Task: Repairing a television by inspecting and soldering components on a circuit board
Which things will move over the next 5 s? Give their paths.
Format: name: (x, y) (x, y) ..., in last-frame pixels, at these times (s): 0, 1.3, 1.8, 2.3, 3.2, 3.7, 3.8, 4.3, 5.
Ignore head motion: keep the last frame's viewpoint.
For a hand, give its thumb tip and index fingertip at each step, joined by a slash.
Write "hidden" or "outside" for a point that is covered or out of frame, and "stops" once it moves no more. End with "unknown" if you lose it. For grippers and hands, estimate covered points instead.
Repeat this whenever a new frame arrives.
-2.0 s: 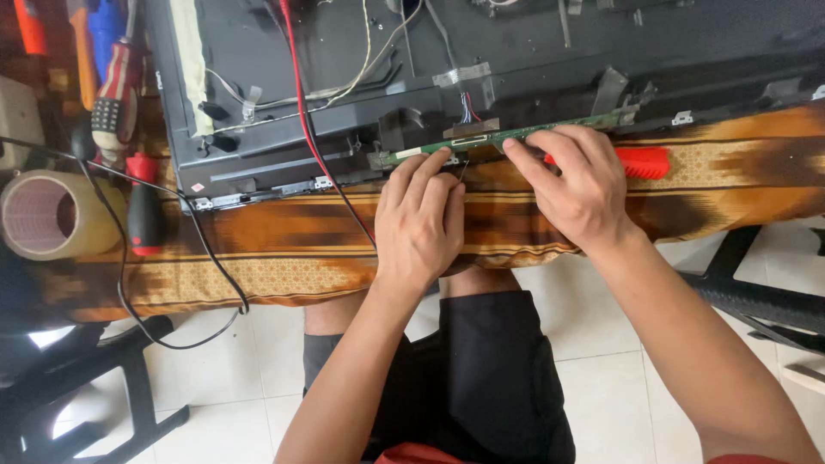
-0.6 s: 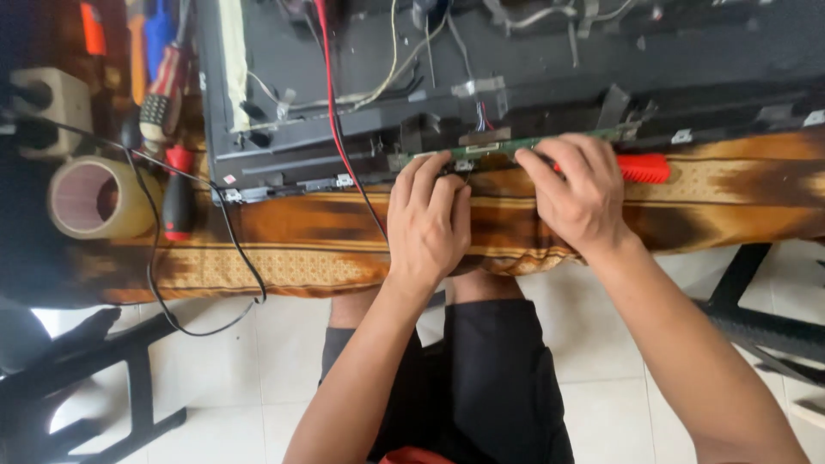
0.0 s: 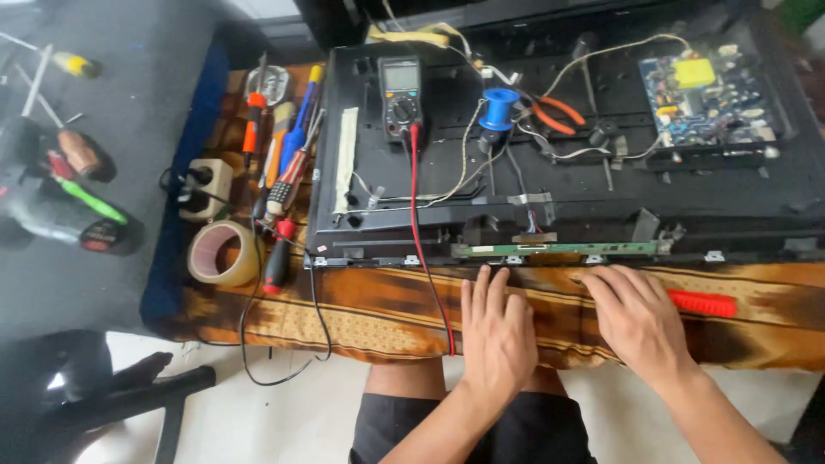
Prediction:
red utility knife: (693, 303) (668, 272) (666, 270) (679, 279) (672, 277) (670, 275) (668, 274) stops
left hand: (524, 309)/(518, 304) (536, 290)/(525, 286) (532, 287)/(523, 286) (532, 287)/(532, 286) (542, 286)/(535, 283) stops
right hand: (606, 291)/(585, 277) (572, 255)/(561, 250) (569, 259)/(555, 250) (574, 267)/(565, 253) (574, 259)/(564, 252) (573, 258)/(562, 252) (571, 258)/(560, 254) stops

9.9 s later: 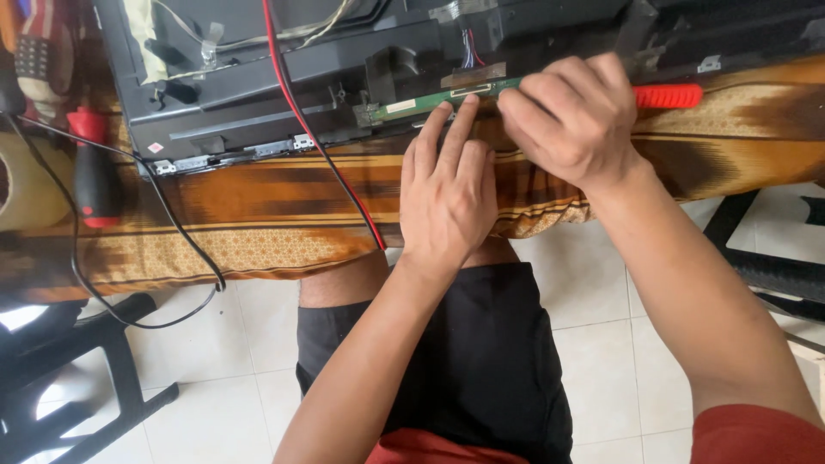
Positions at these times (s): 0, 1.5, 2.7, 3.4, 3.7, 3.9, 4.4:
red utility knife: (659, 97) (664, 101) (671, 84) (660, 86) stops
right hand: (510, 87)/(512, 102) (509, 86)/(520, 89) (531, 100)/(515, 93) (525, 108)/(507, 95) (516, 110)/(503, 99) (511, 114)/(501, 105) (518, 98)/(507, 90)

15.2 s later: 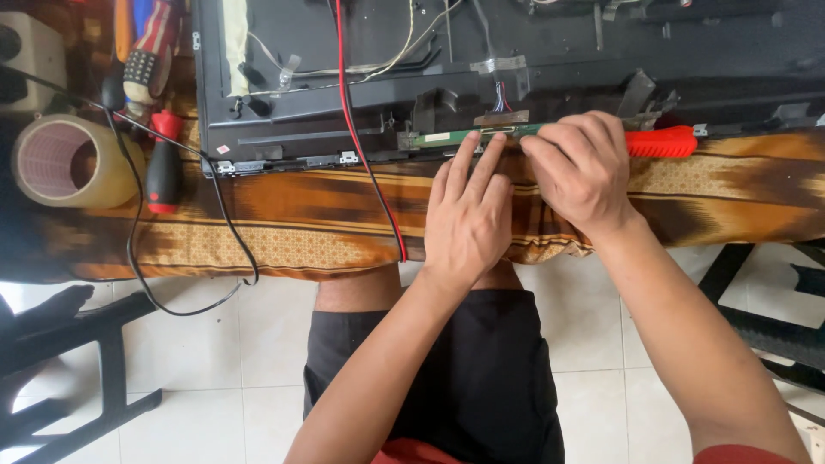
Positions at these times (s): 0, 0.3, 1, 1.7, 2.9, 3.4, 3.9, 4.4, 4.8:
red utility knife: (652, 143) (653, 136) (646, 134) (650, 140) (676, 153) (682, 163) (657, 154) (650, 159) (659, 152)
left hand: (511, 181)/(501, 188) (510, 181)/(500, 189) (503, 183)/(500, 191) (505, 179)/(501, 189) (500, 191)/(497, 195) (502, 188)/(499, 195) (496, 185)/(496, 195) stops
right hand: (526, 138)/(523, 142) (526, 137)/(524, 140) (524, 131)/(525, 134) (525, 132)/(527, 135) (544, 134)/(550, 142) (563, 137)/(563, 146) (532, 127)/(532, 141) stops

